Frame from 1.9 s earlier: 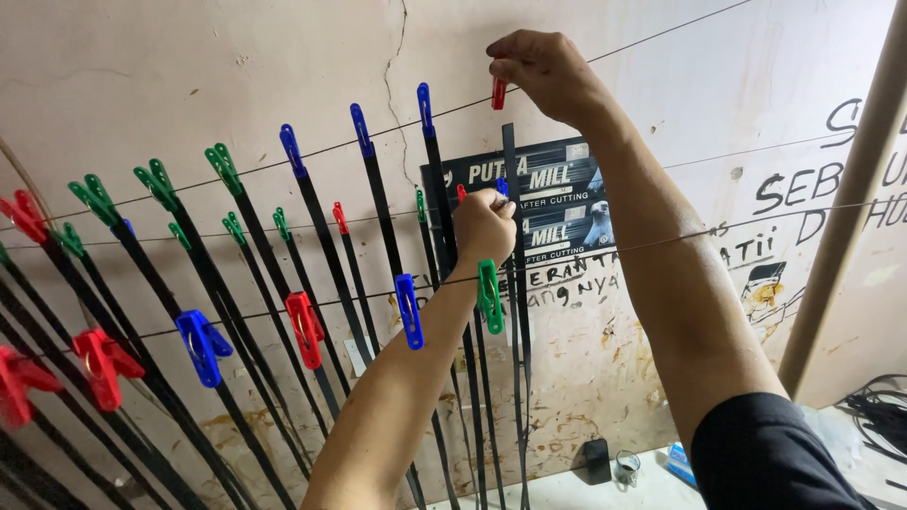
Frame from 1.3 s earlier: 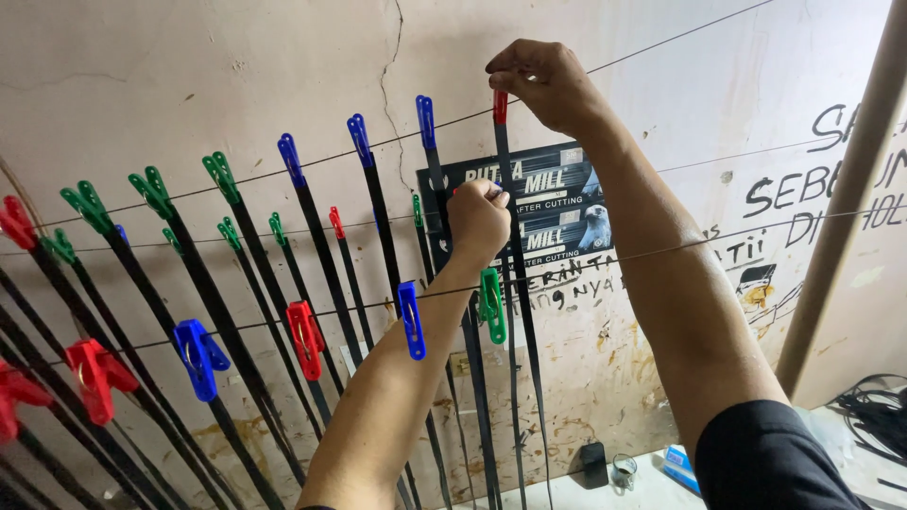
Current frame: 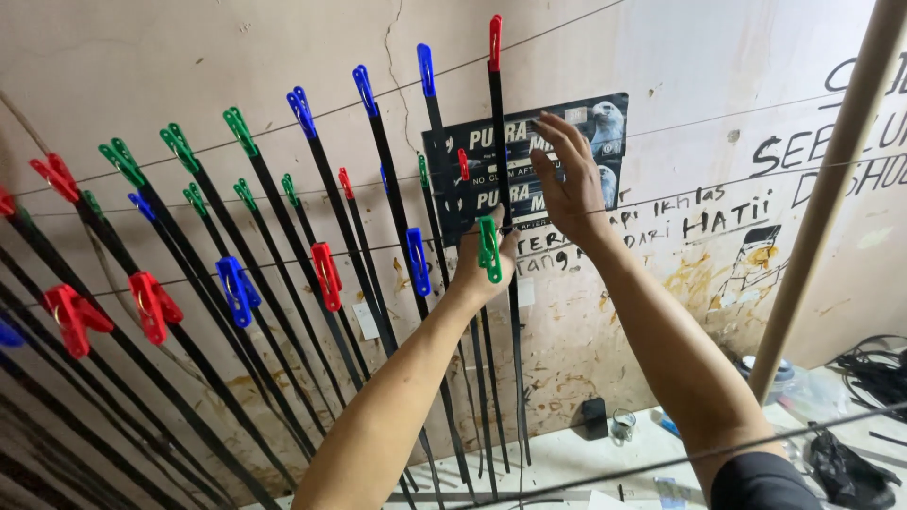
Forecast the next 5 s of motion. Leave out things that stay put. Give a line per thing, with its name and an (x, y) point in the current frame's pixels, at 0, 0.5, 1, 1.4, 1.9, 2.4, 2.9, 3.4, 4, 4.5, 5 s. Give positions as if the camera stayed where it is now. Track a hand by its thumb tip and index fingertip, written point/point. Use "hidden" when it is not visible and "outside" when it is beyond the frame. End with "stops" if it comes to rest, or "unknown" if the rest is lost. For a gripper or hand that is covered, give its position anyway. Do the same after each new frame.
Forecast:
left hand: (517, 235)/(502, 209) (523, 461)/(508, 417) outside outside outside outside outside outside outside outside outside
right hand: (534, 149)/(530, 124) (559, 409)/(553, 376) outside outside outside outside outside outside outside outside outside

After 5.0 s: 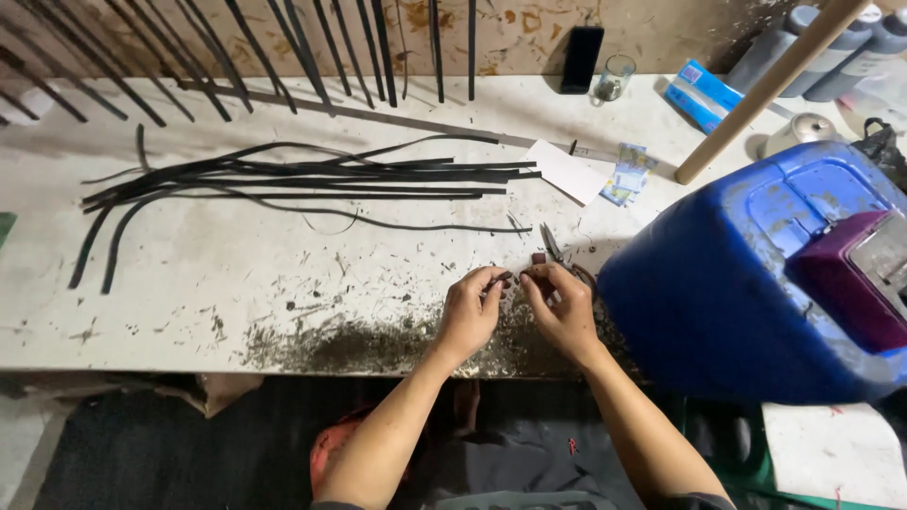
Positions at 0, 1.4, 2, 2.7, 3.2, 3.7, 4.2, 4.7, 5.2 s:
long black strip: (291, 208) (370, 183) (368, 170) (542, 245) (695, 200) (704, 209) (695, 205) (693, 204) (641, 174)
left hand: (499, 282)/(510, 276) (508, 197)/(506, 187) (549, 204)/(553, 200) (689, 230)/(692, 182) outside outside outside outside (838, 223)/(813, 244)
right hand: (525, 274)/(527, 279) (513, 217)/(512, 213) (591, 213)/(607, 200) (726, 229)/(731, 234) outside outside outside outside outside

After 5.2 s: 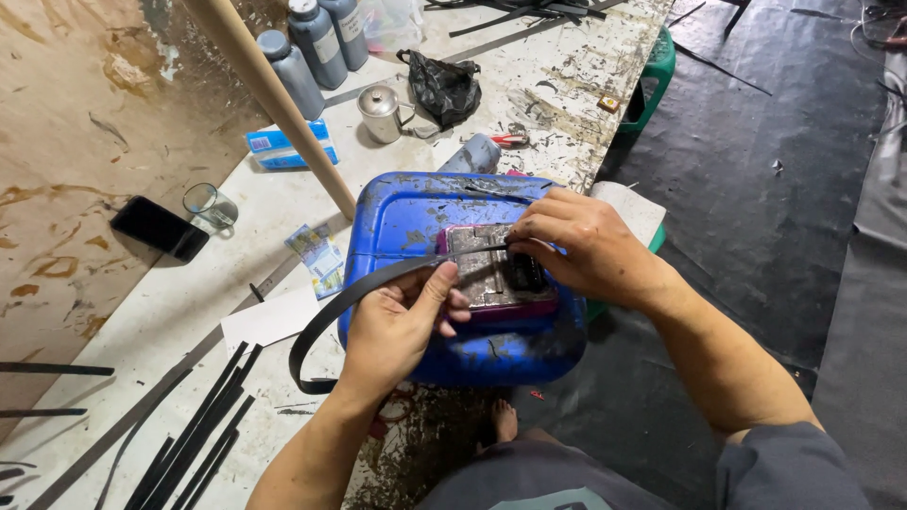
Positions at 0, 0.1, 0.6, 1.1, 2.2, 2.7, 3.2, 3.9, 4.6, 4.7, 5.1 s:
long black strip: (300, 368) (307, 371) (311, 370) (384, 404) (383, 388) (390, 387) (413, 388) (424, 362) (424, 348) (431, 343) (430, 337)
left hand: (453, 267)/(460, 287) (461, 283)/(466, 309) (480, 271)/(474, 250) (475, 255)/(477, 250) (438, 259)/(432, 262) (451, 258)/(447, 259) (497, 260)/(496, 250) (506, 259)/(507, 251) stops
right hand: (509, 240)/(517, 242) (508, 239)/(519, 241) (512, 247)/(521, 243) (526, 247)/(531, 244) (493, 252)/(505, 249) (504, 254)/(517, 249) (552, 251)/(565, 252) (561, 253)/(578, 258) (534, 247)/(546, 254) (551, 250)/(563, 254) (538, 248)/(551, 253)

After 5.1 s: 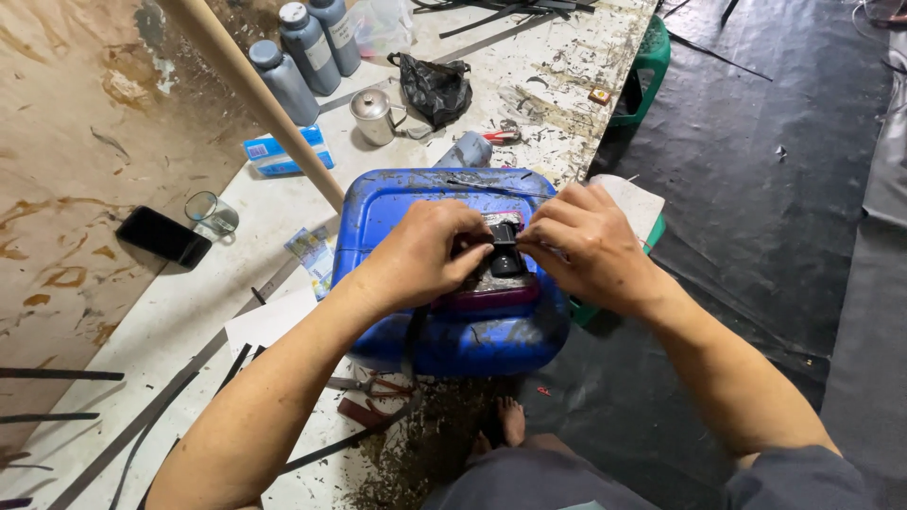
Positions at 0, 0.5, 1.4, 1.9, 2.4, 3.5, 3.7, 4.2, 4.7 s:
long black strip: (415, 329) (415, 323) (494, 242) (515, 241) (528, 240) (500, 235) (517, 240) stops
right hand: (517, 238)/(529, 243) (532, 241)/(546, 247) (553, 239)/(563, 242) (557, 239)/(569, 243) (554, 237)/(568, 240) (509, 236)/(521, 240) (556, 236)/(570, 237) (555, 235)/(568, 237) (549, 233)/(559, 234)

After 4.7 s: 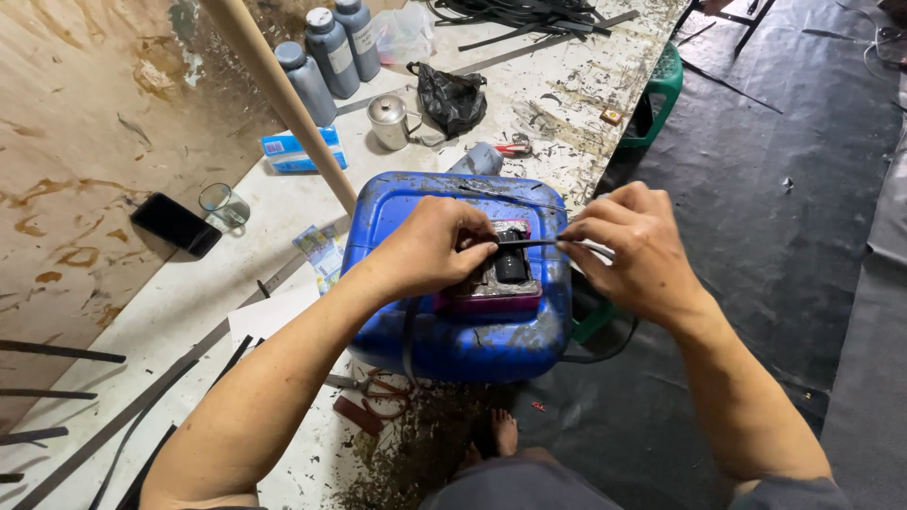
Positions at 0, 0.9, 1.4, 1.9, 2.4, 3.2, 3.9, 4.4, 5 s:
long black strip: (527, 244) (527, 245) (527, 246) (516, 248) (510, 248) (514, 248) (556, 245) (581, 246) (594, 246)
left hand: (492, 249)/(497, 246) (491, 250)/(496, 248) (490, 252)/(495, 248) (491, 252)/(496, 246) (492, 253)/(495, 248) (493, 252)/(494, 247) (526, 251)/(526, 251) (545, 245)/(544, 249) (565, 254)/(565, 254)
right hand: (559, 242)/(569, 243) (564, 244)/(575, 249) (545, 248)/(552, 247) (527, 249)/(535, 247) (521, 244)/(531, 250) (530, 245)/(541, 250) (571, 233)/(589, 246) (614, 218)/(626, 251) (626, 218)/(647, 262)

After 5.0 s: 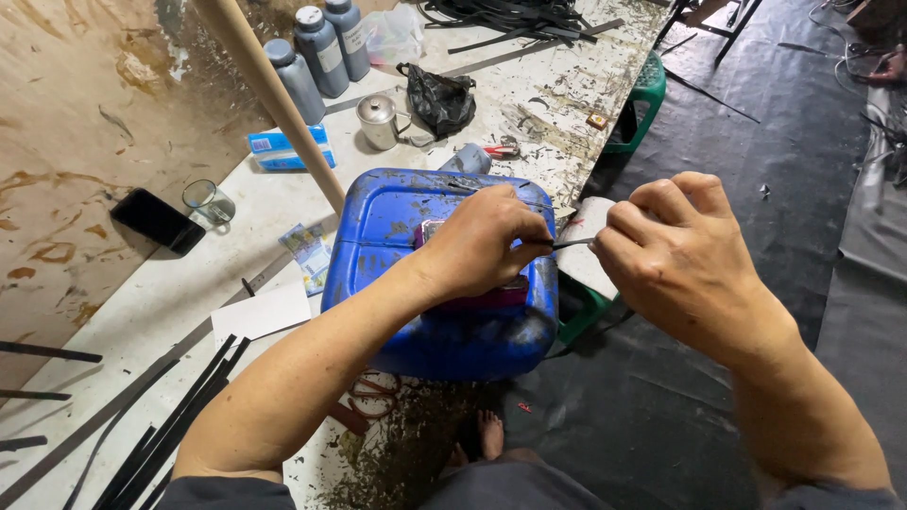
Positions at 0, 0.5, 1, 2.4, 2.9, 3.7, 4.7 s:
long black strip: (575, 242) (566, 238) (596, 246) (639, 409) (629, 440) (620, 451) outside
left hand: (548, 251)/(548, 251) (542, 248)/(537, 246) (566, 238)/(561, 243) (671, 439)/(669, 444) (655, 468)/(659, 484) (636, 468)/(646, 488) outside
right hand: (605, 215)/(626, 257) (593, 215)/(608, 262) (614, 243)/(639, 282) (633, 410)/(646, 412) (619, 428)/(628, 431) (626, 456)/(631, 442) outside

